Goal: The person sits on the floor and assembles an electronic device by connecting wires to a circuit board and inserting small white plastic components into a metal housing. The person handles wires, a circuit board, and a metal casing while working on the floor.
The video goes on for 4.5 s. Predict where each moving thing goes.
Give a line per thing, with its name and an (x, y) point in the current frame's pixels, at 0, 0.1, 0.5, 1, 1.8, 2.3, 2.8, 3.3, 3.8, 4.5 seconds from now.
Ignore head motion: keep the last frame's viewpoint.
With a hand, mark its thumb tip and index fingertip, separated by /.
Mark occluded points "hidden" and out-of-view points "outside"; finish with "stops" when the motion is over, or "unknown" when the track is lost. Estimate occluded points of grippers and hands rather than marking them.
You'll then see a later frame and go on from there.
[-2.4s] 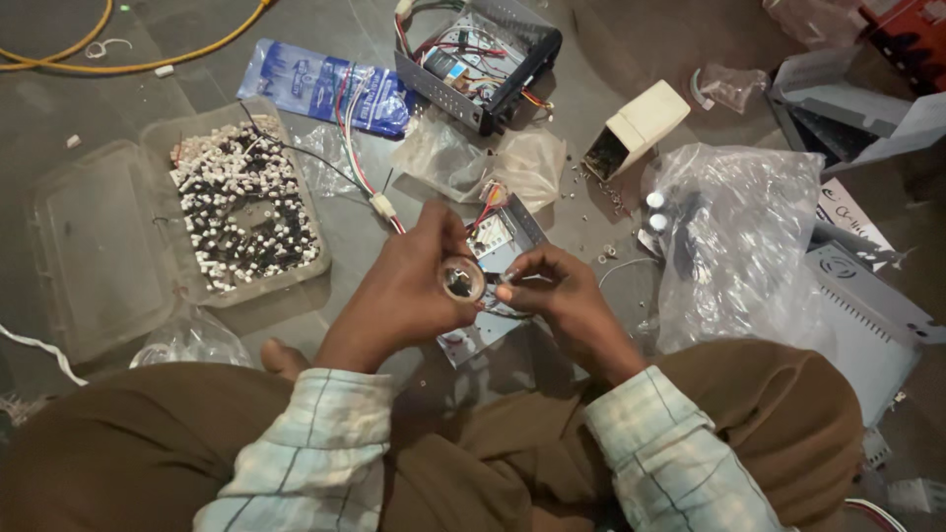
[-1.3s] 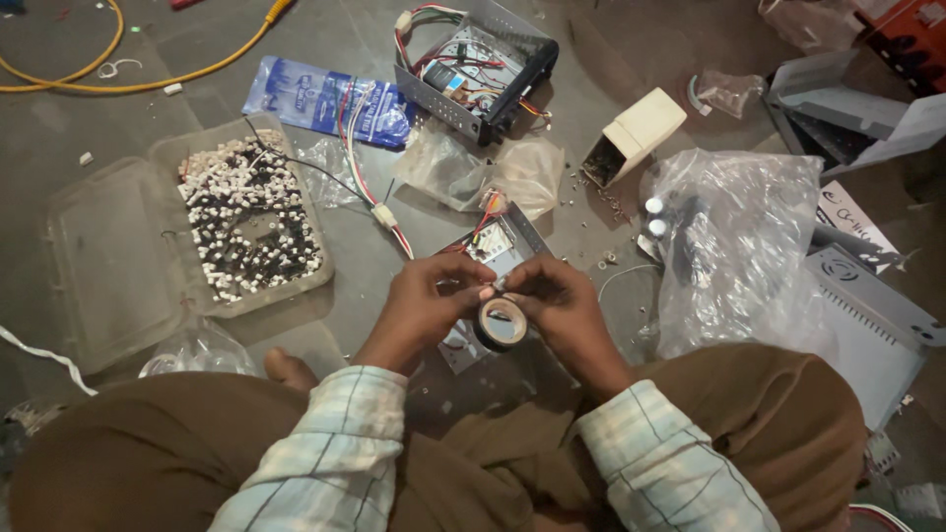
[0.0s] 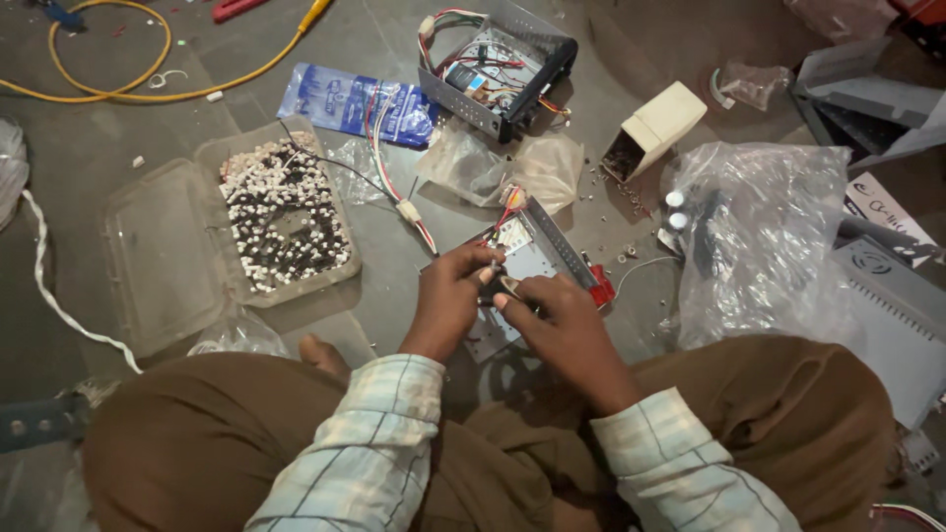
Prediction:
black electrical tape roll: (517, 296) (524, 293) (541, 283) (532, 283) (531, 281) (527, 262) (520, 262) (502, 269) (485, 274) (485, 301)
small circuit board with wires: (488, 281) (490, 279) (501, 280) (499, 284) (501, 282) (509, 290) stops
left hand: (492, 271)/(502, 254) (491, 271)/(501, 256) (495, 272)/(505, 260) (497, 274)/(509, 258) (505, 273)/(501, 262) (507, 290)/(520, 276) (508, 275)/(512, 259) (493, 265)/(487, 244) (497, 264)/(475, 256) (490, 299)/(489, 281)
right hand: (499, 304)/(524, 314) (506, 302)/(531, 311) (525, 283)/(540, 292) (521, 286)/(536, 290) (520, 291)/(533, 280) (531, 286)/(532, 264) (521, 284)/(544, 245) (515, 293)/(531, 268) (519, 285)/(518, 263) (513, 290)/(527, 273)

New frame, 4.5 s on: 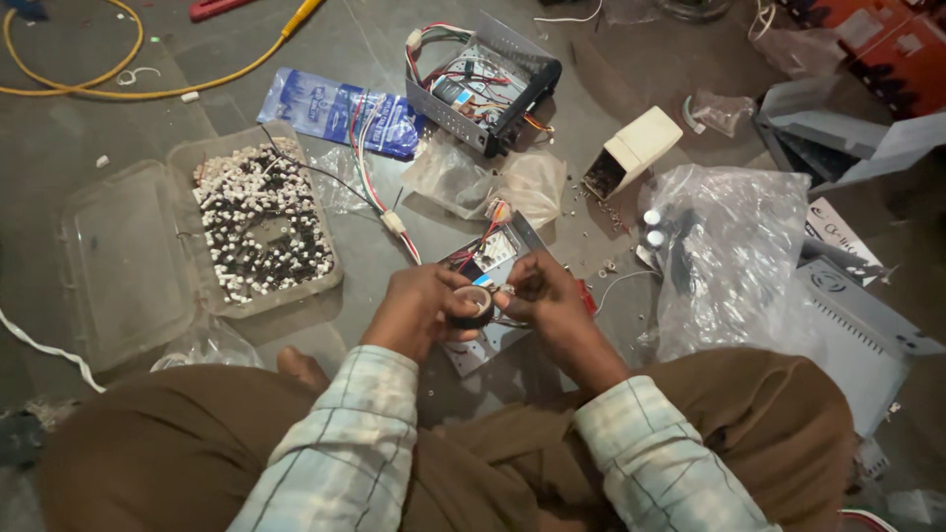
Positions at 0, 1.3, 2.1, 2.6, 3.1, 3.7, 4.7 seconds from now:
black electrical tape roll: (470, 307) (477, 319) (495, 296) (511, 289) (541, 293) hidden hidden
small circuit board with wires: (495, 290) (491, 291) (476, 281) (478, 291) (493, 303) (499, 312) hidden
left hand: (475, 305)/(474, 287) (470, 312)/(473, 296) (473, 271)/(463, 282) (474, 228)/(487, 267) (505, 288)/(509, 275) (504, 290)/(505, 284) (495, 250)/(484, 274)
right hand: (498, 296)/(512, 280) (505, 317)/(505, 279) (487, 332)/(495, 289) (505, 308)/(497, 295) (566, 260)/(536, 275) (524, 303)/(521, 298) (496, 321)/(501, 315)

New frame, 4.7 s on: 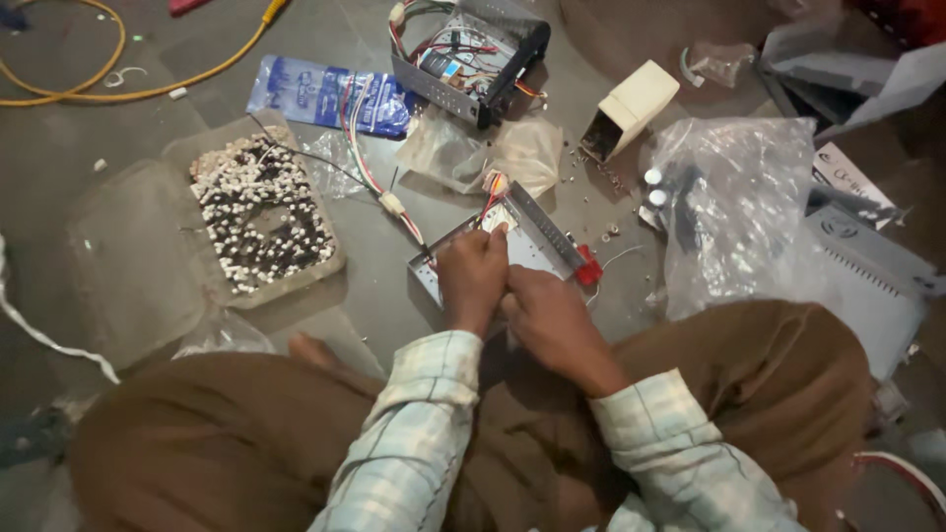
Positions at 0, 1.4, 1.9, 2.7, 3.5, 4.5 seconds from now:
small circuit board with wires: hidden (486, 309) (495, 295) (487, 304) (488, 290) (503, 261)
left hand: (499, 225)/(490, 250) (491, 274)/(498, 271) (480, 273)/(490, 249) (490, 306)/(478, 267) (468, 283)/(449, 234) (510, 261)/(523, 252)
right hand: (504, 295)/(509, 289) (598, 227)/(616, 210) (510, 294)/(518, 271) (507, 311)/(490, 283) (532, 311)/(525, 297) (518, 277)/(512, 258)

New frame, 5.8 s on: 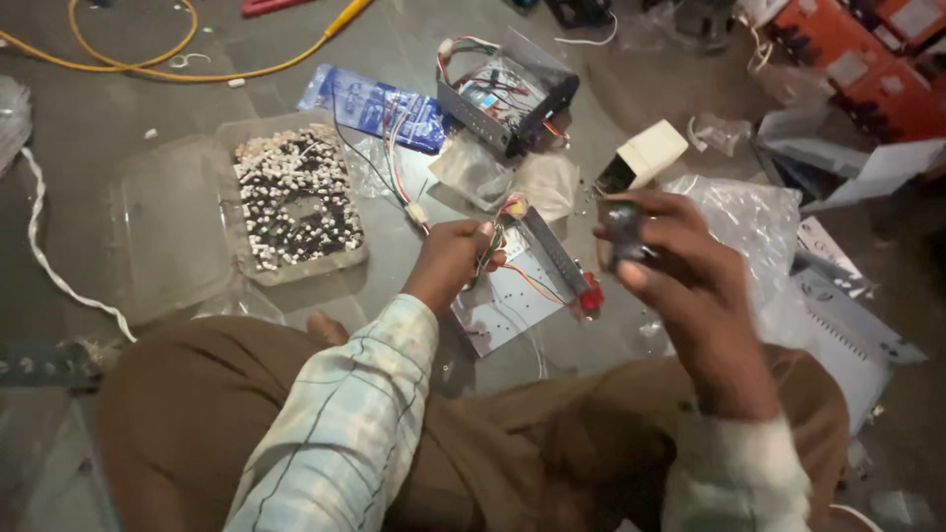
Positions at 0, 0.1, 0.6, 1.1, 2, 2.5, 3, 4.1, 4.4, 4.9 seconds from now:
black electrical tape roll: (627, 236) (718, 325) hidden hidden (541, 228) (526, 246) (534, 259) (526, 260) (515, 256) (496, 248)
small circuit board with wires: (486, 254) (484, 253) (491, 249) (491, 251) (492, 250) (499, 252) (507, 259) (504, 269) (497, 270) (494, 279)
left hand: (488, 229)/(499, 246) (491, 226)/(501, 244) (493, 233)/(501, 250) (497, 232)/(505, 251) (495, 230)/(503, 245) (508, 253)/(508, 255) (513, 253)/(510, 233) (510, 262)/(508, 243) (504, 248)/(503, 237) (503, 265)/(502, 236)
right hand: (623, 287)/(618, 243) (639, 336)/(627, 278) (643, 393)/(618, 333) (630, 404)/(599, 349) (565, 253)/(544, 246) (536, 267)/(539, 267) (533, 275)/(547, 274) (523, 266)/(523, 253) (522, 264)/(527, 256) (520, 268)/(524, 249)

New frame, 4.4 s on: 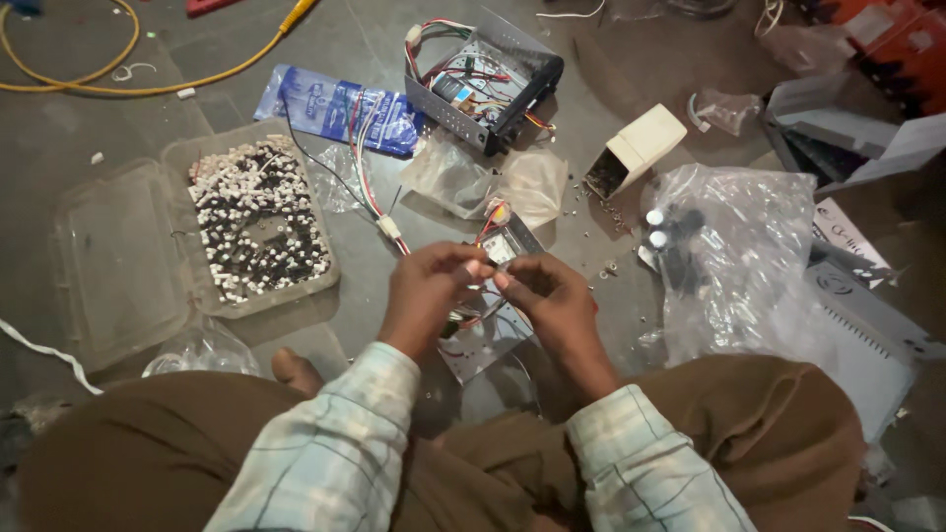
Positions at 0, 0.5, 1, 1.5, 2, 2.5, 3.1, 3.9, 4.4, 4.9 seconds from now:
black electrical tape roll: (494, 274) (473, 268) (480, 284) (512, 287) (507, 290) (498, 283) (547, 292) (503, 272) (506, 287) (506, 273)
left hand: (481, 269)/(481, 255) (481, 287)/(479, 253) (498, 303)/(475, 263) (524, 303)/(492, 266) (491, 266)/(497, 263) (480, 255)/(488, 252) (474, 256)/(485, 258) (472, 262)/(468, 256) (468, 277)/(452, 260) (478, 294)/(471, 274)
right hand: (502, 283)/(508, 273) (500, 288)/(504, 265) (506, 278)/(514, 268) (514, 274)/(519, 268) (511, 281)/(515, 272) (524, 275)/(512, 263) (512, 287)/(527, 294) (497, 293)/(501, 266) (502, 315)/(507, 299) (503, 297)/(512, 282)

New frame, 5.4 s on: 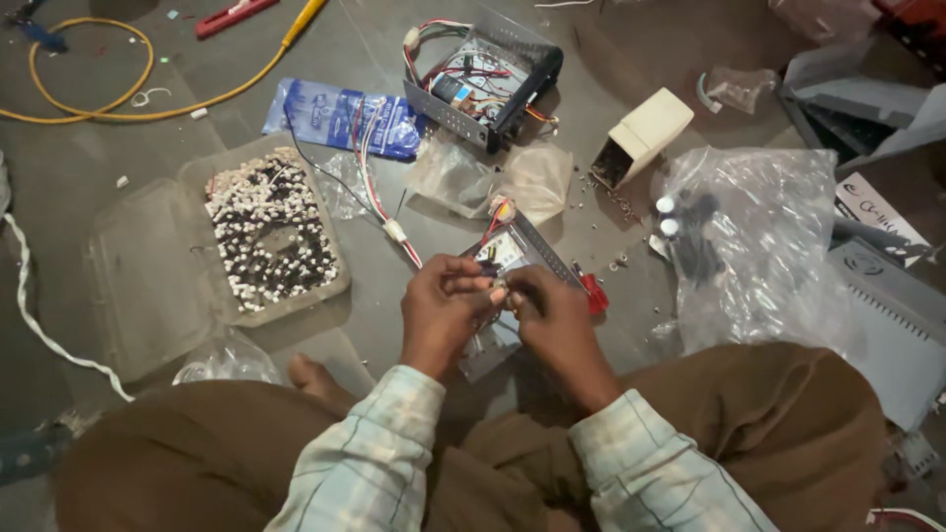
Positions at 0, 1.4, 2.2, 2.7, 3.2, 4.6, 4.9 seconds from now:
black electrical tape roll: (522, 293) (496, 302) (479, 357) hidden hidden hidden hidden
small circuit board with wires: (497, 291) (514, 292) (481, 298) (484, 315) (484, 316) (484, 310) (480, 304)
left hand: (494, 296)/(479, 274) (513, 319)/(506, 260) (489, 322)/(483, 304) (470, 357)/(467, 352) (475, 370)/(466, 363) (518, 314)/(490, 333) (507, 320)/(493, 330)
right hand: (514, 299)/(510, 282) (521, 280)/(519, 272) (510, 351)/(515, 331) (484, 390)/(490, 377) (485, 390)/(493, 375) (493, 386)/(480, 373) (487, 385)/(481, 374)

